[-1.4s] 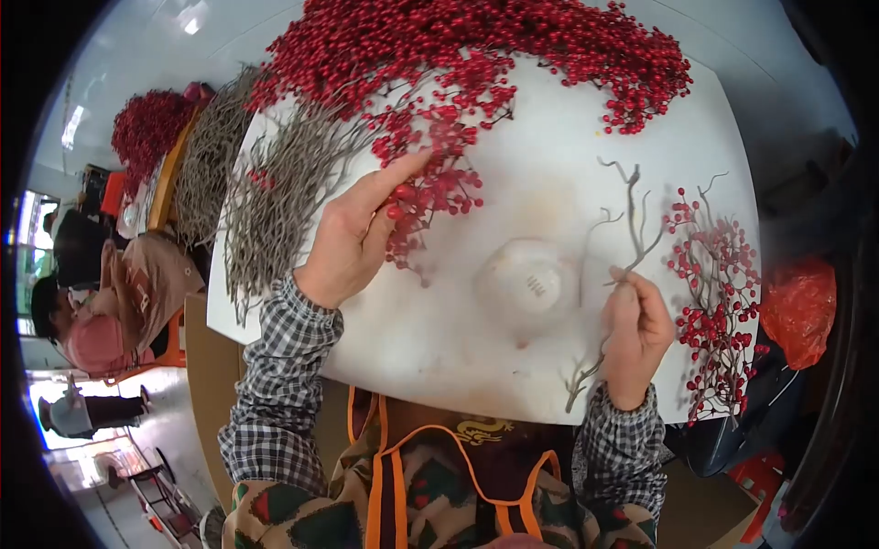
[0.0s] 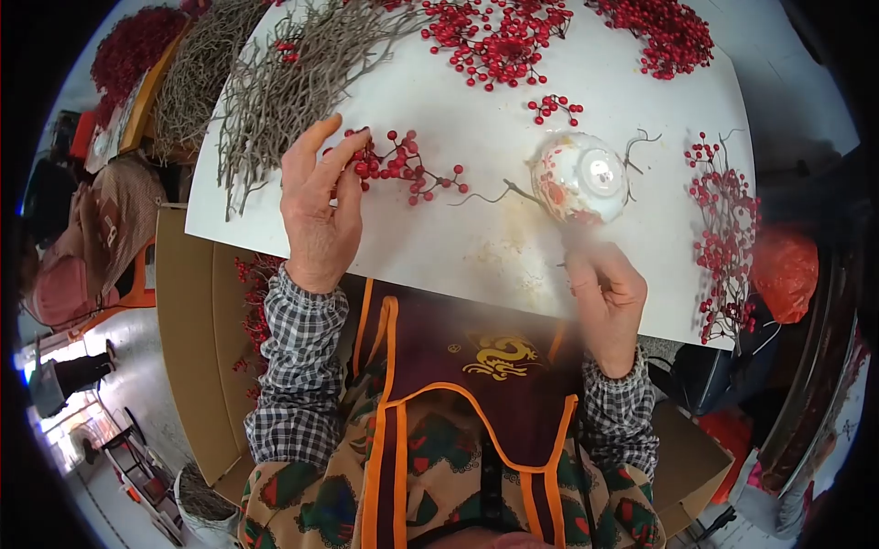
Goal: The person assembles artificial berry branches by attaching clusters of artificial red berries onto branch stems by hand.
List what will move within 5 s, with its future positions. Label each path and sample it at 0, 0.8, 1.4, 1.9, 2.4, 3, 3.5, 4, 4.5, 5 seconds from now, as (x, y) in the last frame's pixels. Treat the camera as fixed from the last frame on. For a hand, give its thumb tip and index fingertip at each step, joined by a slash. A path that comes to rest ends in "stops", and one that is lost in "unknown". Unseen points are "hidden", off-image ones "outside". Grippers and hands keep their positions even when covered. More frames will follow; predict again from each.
bare brown branch stem: (560, 226) (549, 237) (546, 228) (549, 231) (603, 217) (595, 202) (590, 207) (578, 217) (550, 250) (550, 256)
large bunch of red berry sprigs: (389, 162) (379, 168) (351, 193) stops
small red berry cluster: (439, 184) (424, 194) (435, 193) (439, 175) (458, 216) (459, 189) (466, 194) (474, 197) (494, 219) (497, 227)
left hand: (343, 168)/(361, 130) (346, 155)/(357, 130) (344, 164)/(330, 135) (428, 203)/(423, 189) (478, 229)/(461, 212) (473, 195)/(464, 172) (486, 198)/(492, 176) (495, 203)/(500, 186) (521, 235)/(530, 218) (523, 241)/(531, 226)
right hand: (570, 262)/(571, 250) (558, 260)/(562, 236) (550, 243)/(556, 215) (564, 244)/(566, 225) (615, 221)/(620, 203) (617, 201)/(618, 182) (610, 199)/(611, 187) (597, 222)/(600, 210) (559, 245)/(561, 226) (559, 250)/(557, 233)

